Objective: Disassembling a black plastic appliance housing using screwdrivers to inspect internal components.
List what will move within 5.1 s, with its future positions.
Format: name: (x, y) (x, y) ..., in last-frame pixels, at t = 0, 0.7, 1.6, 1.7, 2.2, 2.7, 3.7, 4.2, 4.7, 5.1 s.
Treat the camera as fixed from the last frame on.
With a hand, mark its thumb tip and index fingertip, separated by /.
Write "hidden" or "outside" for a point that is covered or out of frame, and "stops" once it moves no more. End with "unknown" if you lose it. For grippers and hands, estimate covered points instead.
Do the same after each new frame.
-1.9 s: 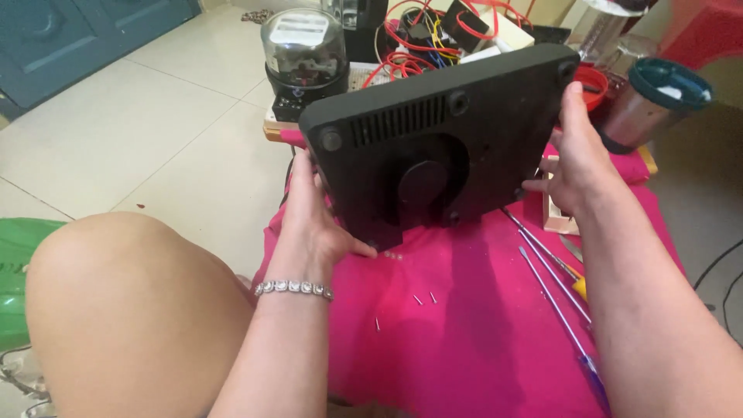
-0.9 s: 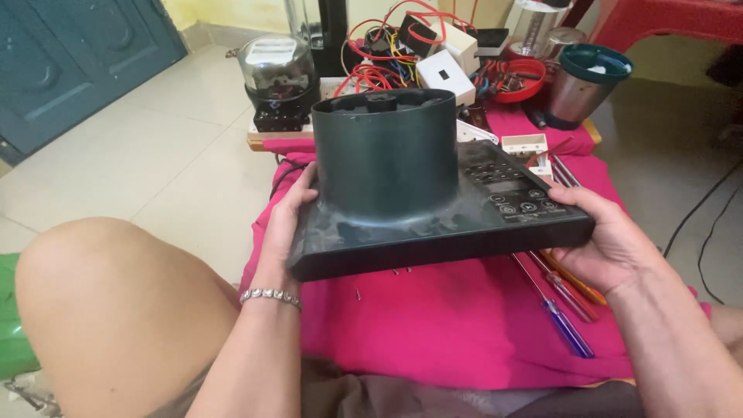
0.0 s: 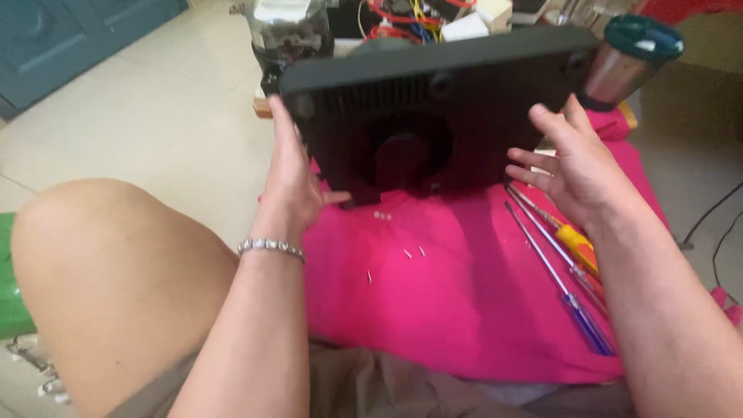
black plastic appliance base: (432, 118) (425, 124) (406, 120) (409, 120) (418, 128) (420, 135) (412, 115) (412, 108) (414, 104) (429, 116)
left hand: (269, 100)/(308, 99) (322, 114)/(317, 115) (309, 107)/(304, 112) (315, 111)/(303, 110) (319, 137)/(310, 120) (323, 141)/(307, 118) (319, 131)/(300, 118) (320, 127)/(300, 115) (272, 93)/(315, 101) (248, 108)/(310, 94)
right hand: (540, 115)/(570, 100) (440, 252)/(431, 250) (423, 265)/(423, 253) (404, 267)/(412, 251) (426, 266)/(425, 262) (376, 295)/(375, 283) (401, 283)/(402, 279) (511, 253)/(507, 248) (558, 94)/(561, 86) (621, 57)/(550, 73)

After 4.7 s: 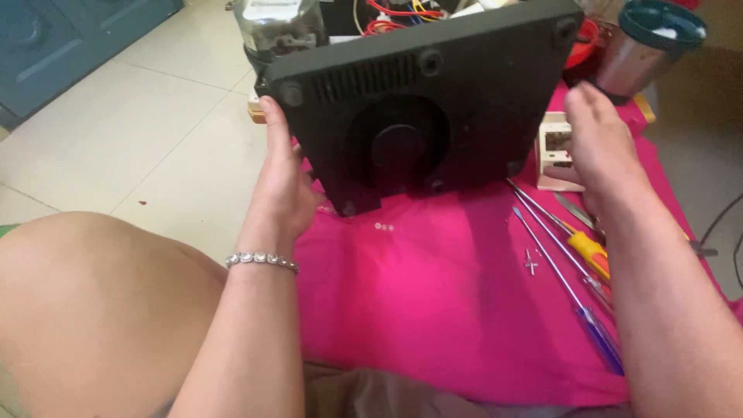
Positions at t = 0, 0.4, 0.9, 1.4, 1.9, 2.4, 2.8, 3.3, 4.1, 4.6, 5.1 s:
black plastic appliance base: (416, 110) (433, 125) (449, 177) (451, 209) (430, 102) (401, 134) (407, 126) (411, 122) (402, 125) (396, 132) (410, 139)
left hand: (258, 106)/(310, 108) (235, 121)/(304, 101) (313, 178)/(327, 181) (330, 203)/(346, 207) (264, 147)/(294, 138) (218, 119)/(308, 117) (344, 155)/(302, 163) (347, 121)/(309, 144) (275, 119)/(260, 87) (296, 123)/(250, 84) (303, 128)/(255, 88)
right hand: (575, 95)/(577, 84) (653, 56)/(566, 71) (619, 175)/(595, 181) (601, 218)/(558, 176) (708, 77)/(587, 77) (569, 57)/(523, 54) (532, 141)/(554, 123) (457, 219)/(452, 204) (387, 182)/(420, 179) (378, 194)/(402, 229) (381, 208)/(396, 224)

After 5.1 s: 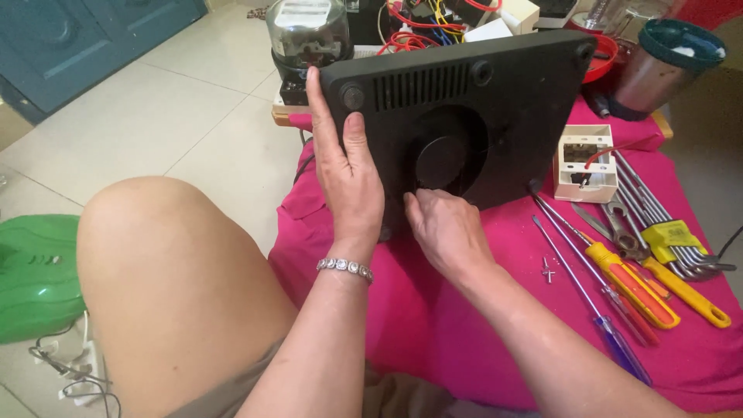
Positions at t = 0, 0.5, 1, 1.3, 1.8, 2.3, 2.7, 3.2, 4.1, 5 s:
black plastic appliance base: (455, 130) (448, 130) (463, 137) (484, 128) (487, 129) (468, 132) (445, 126) (445, 124) (440, 119) (442, 134)
red-handled screwdriver: (608, 290) (608, 290) hidden hidden hidden hidden hidden (613, 288) (649, 284) (527, 262)
left hand: (354, 114)/(312, 75) (355, 96)/(325, 83) (368, 117)/(366, 107) (462, 146)/(434, 116) (430, 142)/(433, 130) (358, 117)/(380, 105) (394, 95)/(352, 77) (357, 103)/(343, 94) (363, 111)/(348, 90) (398, 183)/(366, 152)
right hand: (412, 199)/(424, 217) (444, 211)/(440, 203) (447, 143)/(481, 177) (482, 163)/(476, 189) (484, 163)/(471, 175) (466, 151)/(478, 165) (573, 228)/(561, 229) (621, 300)/(625, 299) (672, 296)/(649, 286) (543, 278)/(525, 265)

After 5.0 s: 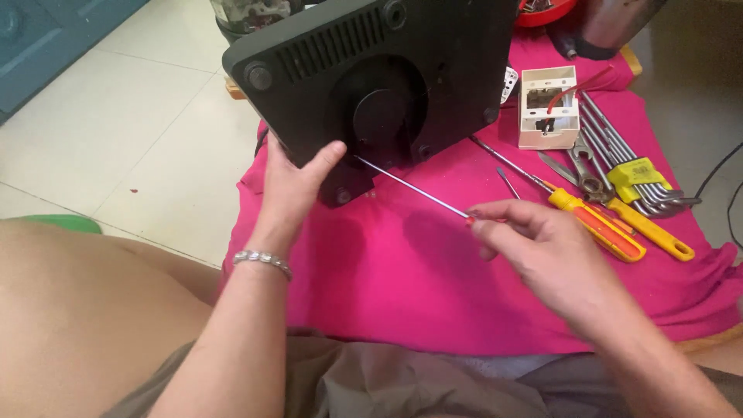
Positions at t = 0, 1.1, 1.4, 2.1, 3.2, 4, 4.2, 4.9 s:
black plastic appliance base: (377, 93) (379, 88) (378, 85) (382, 69) (383, 63) (384, 64) (383, 62) (374, 62)
red-handled screwdriver: (474, 218) (427, 185) (408, 159) (364, 113) (351, 112) (353, 107) (346, 110) (356, 104)
left hand: (336, 150)/(303, 121) (316, 126)/(294, 105) (315, 125)/(292, 103) (325, 117)/(296, 105) (326, 116)/(294, 103) stops
right hand: (483, 232)/(469, 222) (440, 195)/(422, 192) (419, 165)/(405, 161) (373, 121)/(367, 114) (351, 115)/(356, 102) (364, 120)/(357, 112) (361, 128)/(356, 113) (376, 115)/(364, 113)

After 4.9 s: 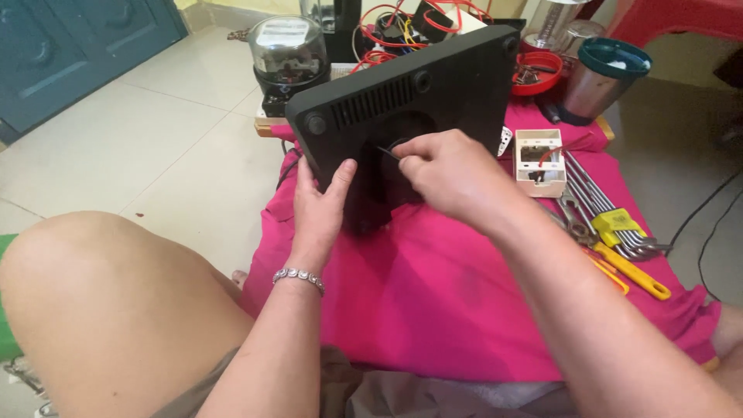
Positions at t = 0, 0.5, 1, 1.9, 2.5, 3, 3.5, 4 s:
red-handled screwdriver: (394, 154) (377, 158) (404, 157) (395, 154) (381, 155) (410, 172) (473, 189) (575, 262)
right hand: (412, 165)/(398, 162) (388, 184)/(382, 169) (417, 167)/(404, 157) (408, 164)/(396, 155) (388, 167)/(383, 169) (406, 164)/(393, 157) (475, 180)/(441, 177) (579, 271)/(576, 262)

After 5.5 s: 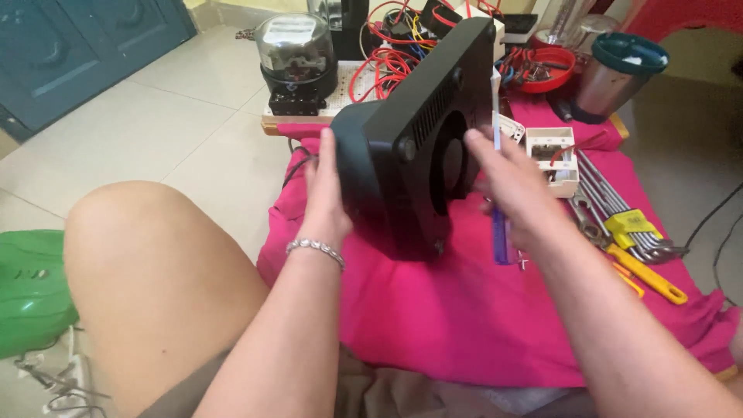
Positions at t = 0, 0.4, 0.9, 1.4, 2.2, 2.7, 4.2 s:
black plastic appliance base: (416, 145) (426, 144) (424, 134) (435, 134) (403, 130) (421, 139) (432, 144)
purple-handled screwdriver: (498, 209) (475, 218) (469, 225) (472, 230) (470, 224) (444, 237) (508, 262)
left hand: (328, 125)/(315, 153) (346, 130)/(347, 158) (346, 131)/(340, 143) (362, 134)/(353, 135) (311, 137)/(321, 153) (316, 137)/(307, 145) (364, 122)/(353, 110)
right hand: (473, 130)/(486, 132) (444, 154)/(462, 150) (436, 165)/(434, 149) (439, 172)/(436, 157) (427, 177)/(449, 149) (411, 178)/(444, 170) (470, 205)/(476, 194)

